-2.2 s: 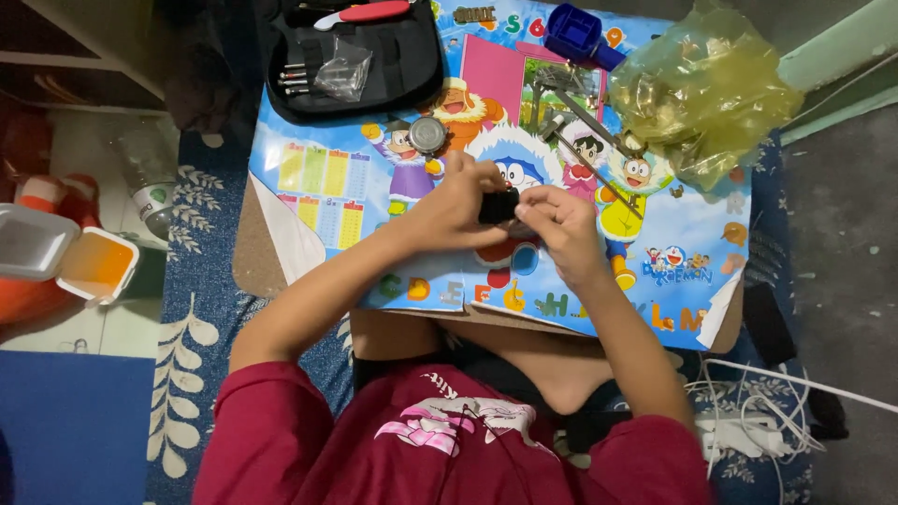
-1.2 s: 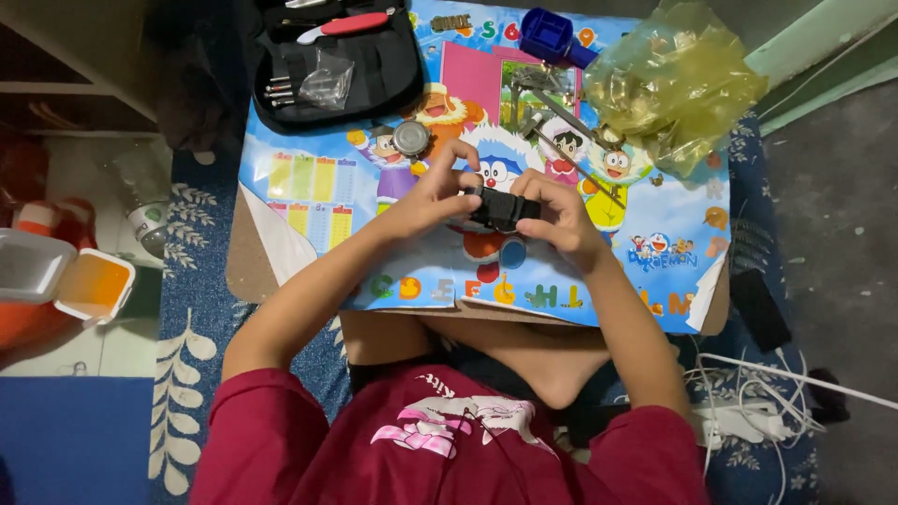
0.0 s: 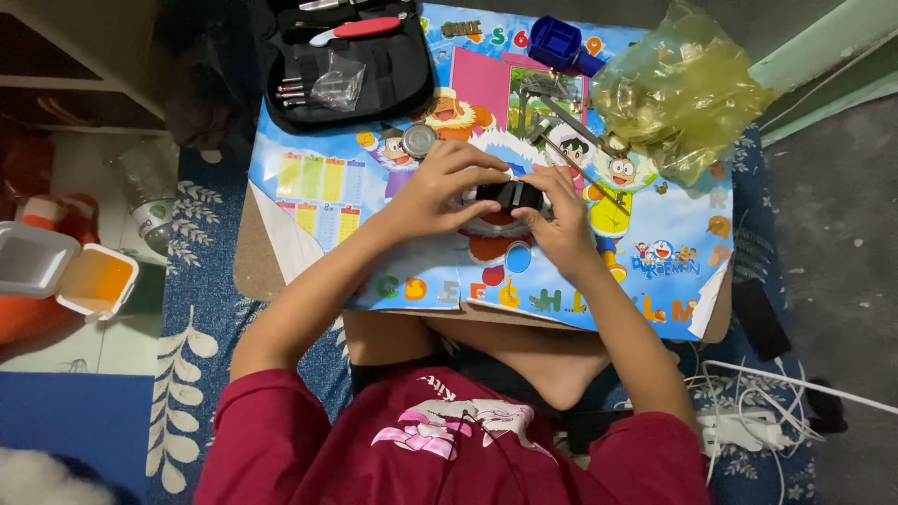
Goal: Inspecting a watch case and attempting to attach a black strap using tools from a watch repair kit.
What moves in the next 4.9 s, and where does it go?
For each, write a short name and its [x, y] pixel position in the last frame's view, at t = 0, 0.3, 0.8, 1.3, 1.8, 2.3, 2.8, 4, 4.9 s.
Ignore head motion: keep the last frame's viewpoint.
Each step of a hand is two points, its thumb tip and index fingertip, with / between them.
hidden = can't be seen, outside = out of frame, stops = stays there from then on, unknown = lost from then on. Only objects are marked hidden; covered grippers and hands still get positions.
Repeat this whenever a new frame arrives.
black wristwatch with strap: [508, 198] [516, 200] [520, 206] [513, 200] [495, 185] [498, 167] [499, 190] [532, 205] [526, 214]
left hand: [499, 204]/[507, 180] [505, 205]/[511, 186] [506, 208]/[511, 198] [504, 198]/[497, 200] [514, 192]/[501, 193] [498, 178]/[491, 182] [484, 186]/[483, 183] [511, 218]/[510, 219] [512, 209]/[512, 213]
right hand: [511, 210]/[517, 180] [511, 208]/[514, 184] [516, 218]/[518, 191] [514, 202]/[519, 169] [514, 199]/[513, 192] [514, 215]/[512, 205] [495, 220]/[492, 199] [517, 224]/[524, 224] [513, 226]/[530, 232]

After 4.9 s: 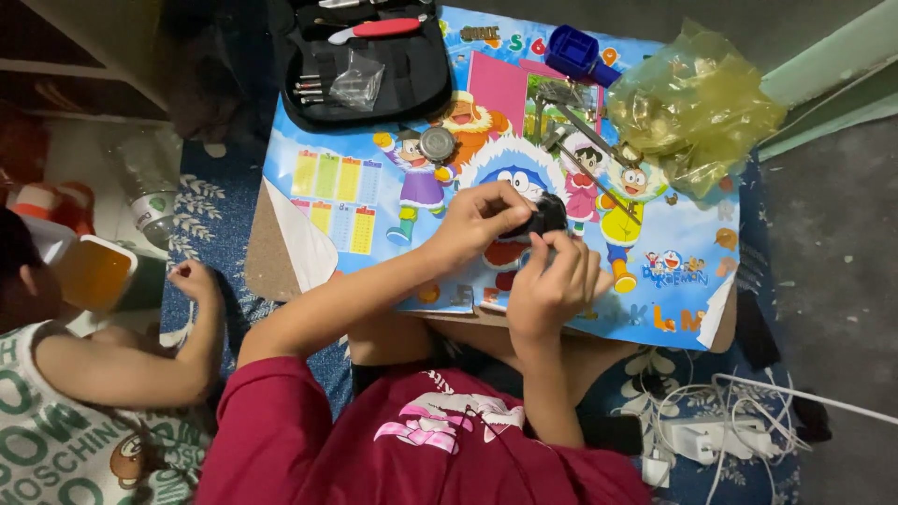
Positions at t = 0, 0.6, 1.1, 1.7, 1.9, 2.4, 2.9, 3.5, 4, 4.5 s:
black wristwatch with strap: [543, 217] [549, 242] [551, 232] [579, 235] [598, 246] [615, 258] [631, 264] [633, 259] [599, 275] [574, 285]
left hand: [528, 212]/[527, 215] [537, 215]/[538, 223] [532, 220]/[532, 229] [567, 254]/[558, 240] [551, 272]/[595, 259] [613, 260]/[592, 255] [600, 284]/[621, 282] [625, 265]/[606, 265] [605, 285]/[578, 280] [591, 310]/[556, 291]
right hand: [533, 229]/[547, 235] [535, 242]/[535, 245] [543, 242]/[534, 253] [568, 253]/[572, 231] [581, 273]/[579, 255] [603, 275]/[584, 269] [612, 295]/[605, 280] [630, 277]/[597, 287] [601, 281]/[576, 301] [587, 293]/[561, 308]

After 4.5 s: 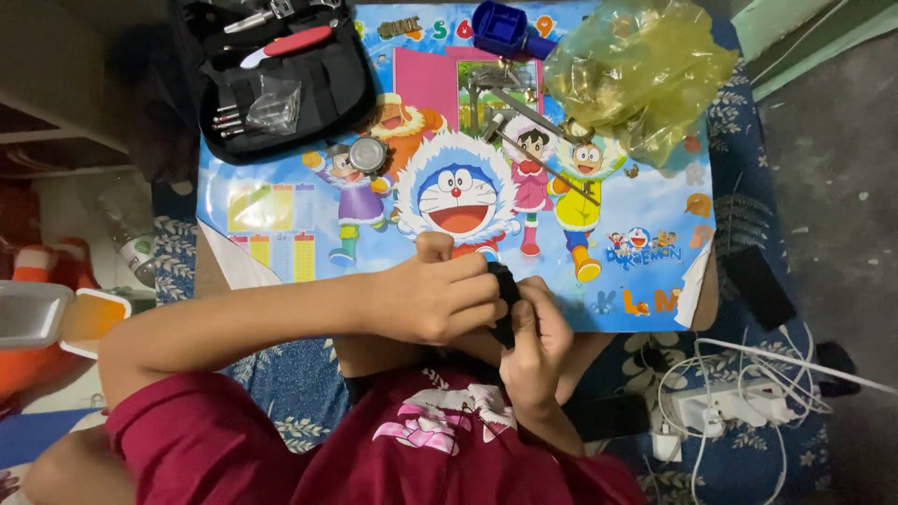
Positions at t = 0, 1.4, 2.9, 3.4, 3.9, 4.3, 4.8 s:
black wristwatch with strap: [504, 295] [476, 246] [444, 275] [437, 275] [426, 284] [430, 289] [431, 294]
left hand: [513, 325]/[480, 305] [465, 263]/[474, 257] [435, 297]/[434, 277] [424, 288]/[440, 266] [433, 277]/[438, 286] [437, 295]/[426, 315] [435, 298]/[432, 313]
right hand: [524, 299]/[499, 317] [504, 281]/[536, 243] [459, 289]/[470, 287] [454, 292]/[454, 288] [442, 297]/[440, 297] [447, 300]/[447, 301] [442, 315]/[450, 309]

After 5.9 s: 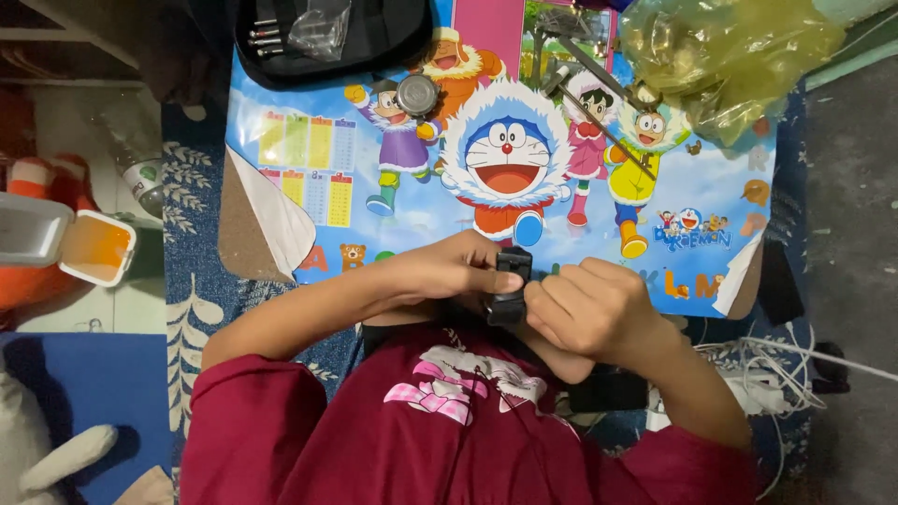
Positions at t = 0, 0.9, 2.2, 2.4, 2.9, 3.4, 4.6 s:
black wristwatch with strap: [511, 283] [518, 248] [587, 249] [602, 227] [574, 209] [552, 184] [541, 218]
left hand: [517, 280]/[491, 298] [516, 232]/[502, 263] [586, 266]/[572, 272] [605, 264]/[598, 244] [561, 237]/[568, 227] [533, 207]/[540, 197] [526, 215]/[538, 214]
right hand: [521, 297]/[538, 290] [514, 258]/[526, 241] [595, 262]/[595, 234] [605, 249]/[618, 241] [578, 237]/[586, 243] [563, 211]/[563, 217] [534, 241]/[538, 241]

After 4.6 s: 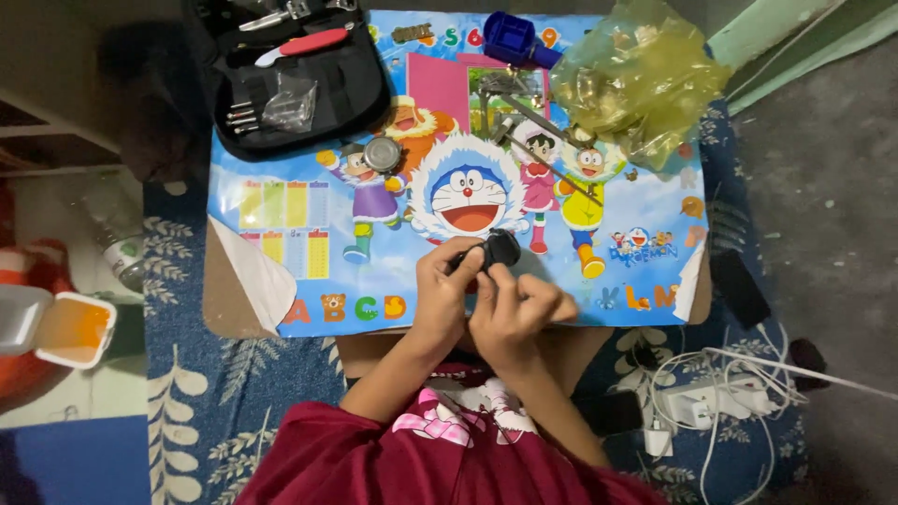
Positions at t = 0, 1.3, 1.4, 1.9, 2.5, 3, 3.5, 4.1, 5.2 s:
black wristwatch with strap: [492, 254] [502, 253] [504, 250] [505, 253] [473, 274] [479, 294] [492, 268] [522, 260] [500, 294]
left hand: [480, 253]/[491, 250] [477, 274]/[495, 259] [476, 274]/[498, 254] [496, 262]/[493, 257] [465, 295]/[464, 275] [483, 312]/[465, 282] [493, 299]/[474, 278] [499, 268]/[493, 272] [501, 328]/[479, 321]
right hand: [485, 274]/[491, 275] [510, 258]/[530, 230] [511, 259]/[534, 230] [506, 267]/[534, 233] [476, 285]/[494, 262] [481, 279]/[501, 266] [510, 272]/[531, 268] [521, 277]/[552, 292] [515, 297]/[553, 331]

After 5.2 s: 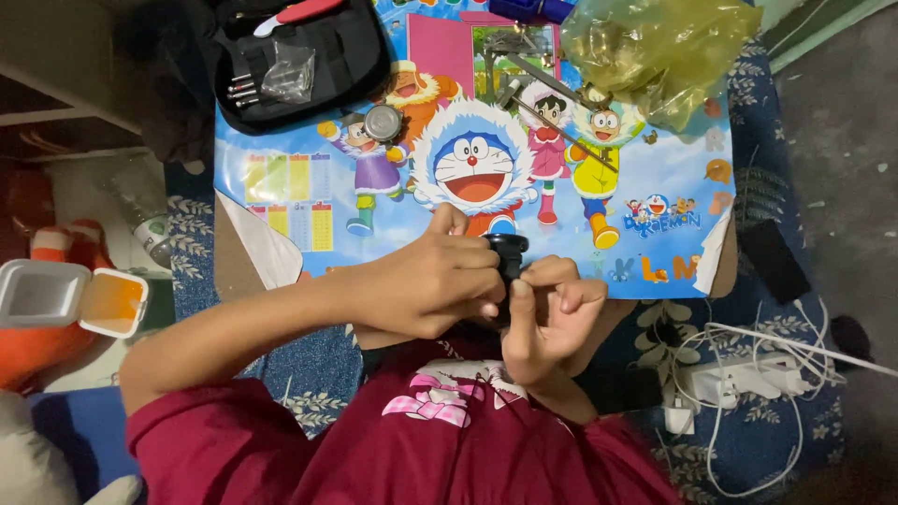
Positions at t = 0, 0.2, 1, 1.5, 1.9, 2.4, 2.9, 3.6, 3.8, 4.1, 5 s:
black wristwatch with strap: [504, 271] [499, 284] [513, 245] [508, 248] [495, 257] [494, 241] [481, 252] [459, 242] [457, 238] [457, 238] [471, 249]
left hand: [504, 306]/[482, 298] [498, 354]/[479, 316] [493, 261]/[493, 262] [510, 266]/[500, 256] [491, 266]/[489, 271] [478, 253]/[482, 259] [483, 266]/[505, 227] [472, 256]/[463, 217] [474, 241]/[449, 213] [466, 233]/[440, 204] [472, 255]/[445, 211]
right hand: [520, 274]/[559, 309] [513, 282]/[563, 317] [521, 264]/[549, 281] [520, 263]/[499, 268] [515, 274]/[496, 272] [513, 264]/[548, 237] [497, 262]/[505, 224] [473, 264]/[476, 246] [464, 254]/[479, 241] [470, 220]/[468, 221] [499, 281]/[488, 274]

